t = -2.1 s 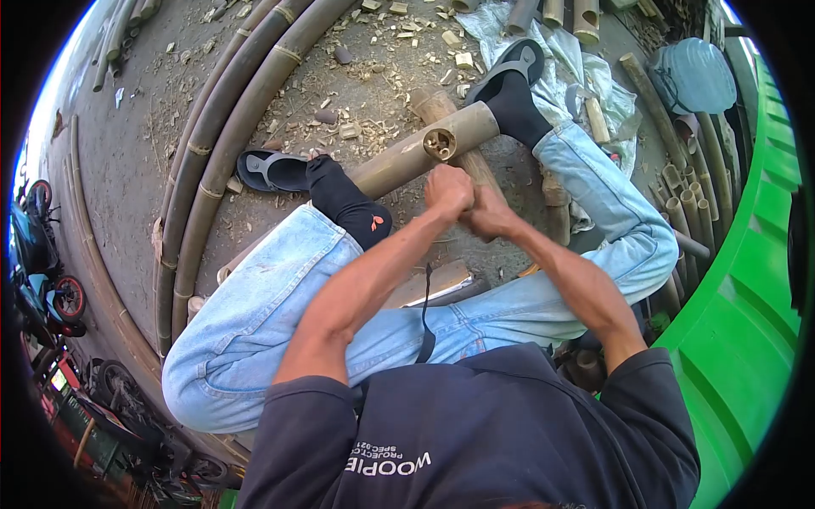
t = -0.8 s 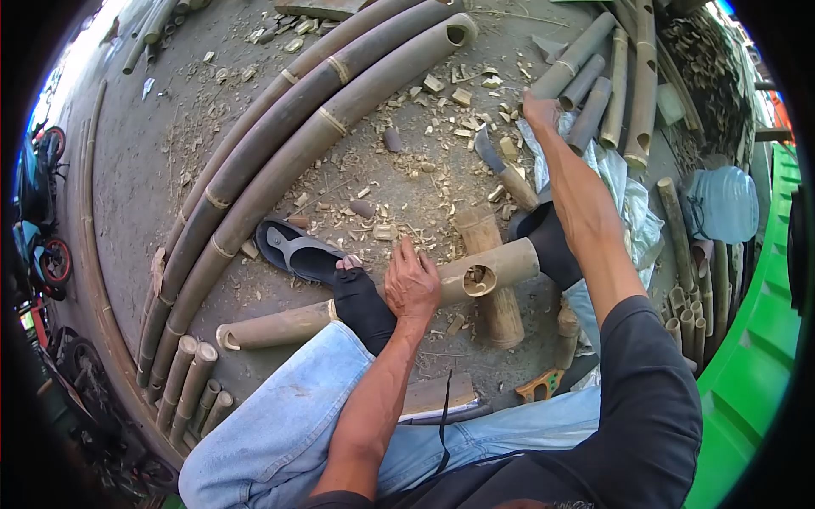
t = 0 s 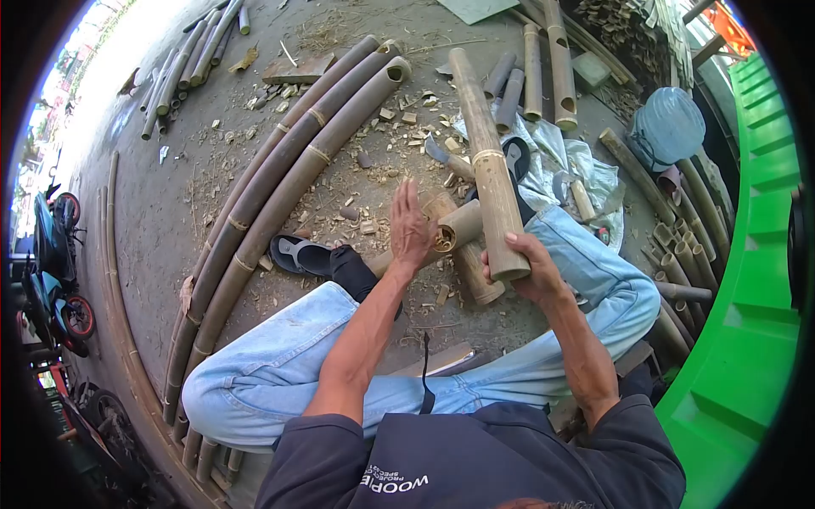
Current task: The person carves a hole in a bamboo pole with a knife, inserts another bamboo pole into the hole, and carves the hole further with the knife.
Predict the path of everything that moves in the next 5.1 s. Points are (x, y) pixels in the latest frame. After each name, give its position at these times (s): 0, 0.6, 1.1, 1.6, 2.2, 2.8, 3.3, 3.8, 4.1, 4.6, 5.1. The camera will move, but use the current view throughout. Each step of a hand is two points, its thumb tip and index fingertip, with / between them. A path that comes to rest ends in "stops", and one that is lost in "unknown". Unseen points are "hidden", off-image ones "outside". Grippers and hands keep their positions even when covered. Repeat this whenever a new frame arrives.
straight bamboo pole without holes: (486, 160) (354, 280) (347, 348) (441, 302) (461, 317) (573, 415) (473, 231) (332, 175) (319, 199) (324, 205) (337, 188)
left hand: (433, 216)/(412, 180) (369, 120)/(335, 96) (379, 198)/(353, 170) (532, 288)/(509, 182) (522, 233)/(490, 163) (504, 181)/(478, 156) (448, 92)/(434, 88) (431, 99)/(404, 81) (428, 120)/(386, 72) (429, 131)/(386, 83) (433, 123)/(389, 66)
right hand: (512, 232)/(489, 236) (551, 266)/(544, 252) (518, 283)/(525, 262) (514, 286)/(519, 265) (571, 196)/(572, 171) (561, 240)/(569, 235) (561, 237)/(569, 232) (562, 234)/(573, 223) (562, 230)/(572, 221) (563, 230)/(575, 222) (563, 233)/(575, 227)

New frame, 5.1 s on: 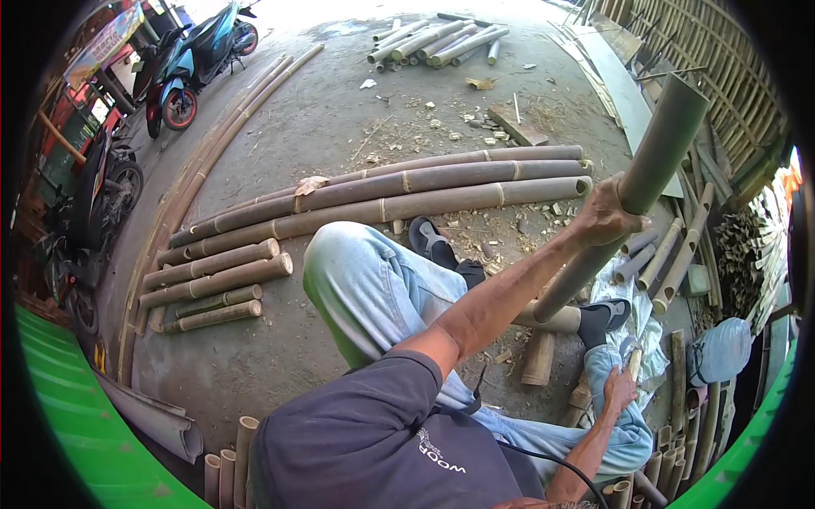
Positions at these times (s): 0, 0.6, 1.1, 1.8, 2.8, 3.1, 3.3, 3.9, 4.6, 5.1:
straight bamboo pole without holes: (624, 214) (621, 211) (619, 217) (620, 213) (614, 237) (582, 210) (560, 178) (602, 230) (676, 267) (668, 260)
left hand: (644, 225)/(640, 188) (647, 222)/(640, 194) (648, 222)/(639, 201) (648, 222)/(640, 198) (653, 245)/(646, 211) (629, 209)/(624, 185) (605, 155)/(598, 144) (595, 179)/(564, 161) (590, 194)/(575, 181) (657, 220)/(658, 205)
right hand: (617, 368)/(625, 371) (616, 368)/(624, 371) (616, 368)/(625, 369) (616, 367)/(625, 371) (615, 367)/(623, 373) (613, 371)/(622, 375) (612, 357)/(636, 351) (576, 358)/(596, 348) (649, 304)/(659, 317) (611, 351)/(612, 360)

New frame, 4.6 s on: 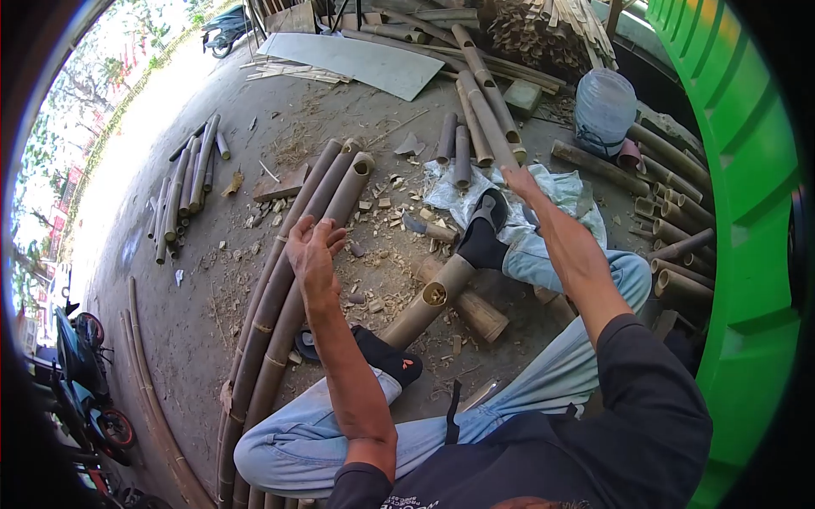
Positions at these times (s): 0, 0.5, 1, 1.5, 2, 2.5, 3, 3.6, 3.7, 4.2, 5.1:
left hand: (324, 218)/(312, 217) (304, 260)/(306, 226) outside outside outside outside outside outside outside outside outside
right hand: (500, 176)/(522, 168) (516, 244)/(528, 244) (517, 246)/(527, 248) (517, 246)/(527, 249) (517, 247)/(528, 247) stops

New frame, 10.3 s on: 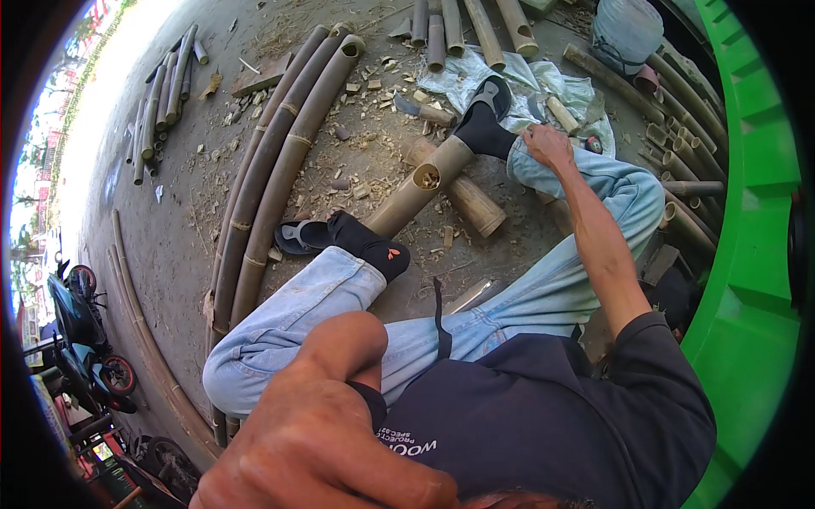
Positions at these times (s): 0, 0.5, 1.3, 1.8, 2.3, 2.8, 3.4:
wooden-handled carving knife: (424, 112) (424, 112) (356, 93) (335, 90) (399, 172) (401, 160) (410, 175)
left hand: outside outside (190, 117)/(215, 111) (332, 113)/(340, 123) (427, 152)/(429, 193) (462, 187)/(461, 200) (446, 193)/(444, 208)
right hand: (524, 132)/(531, 132) (524, 132)/(532, 132) (441, 117)/(433, 102) (430, 117)/(430, 103) (430, 222)/(438, 207) (464, 215)/(465, 194) (450, 232)/(450, 226)

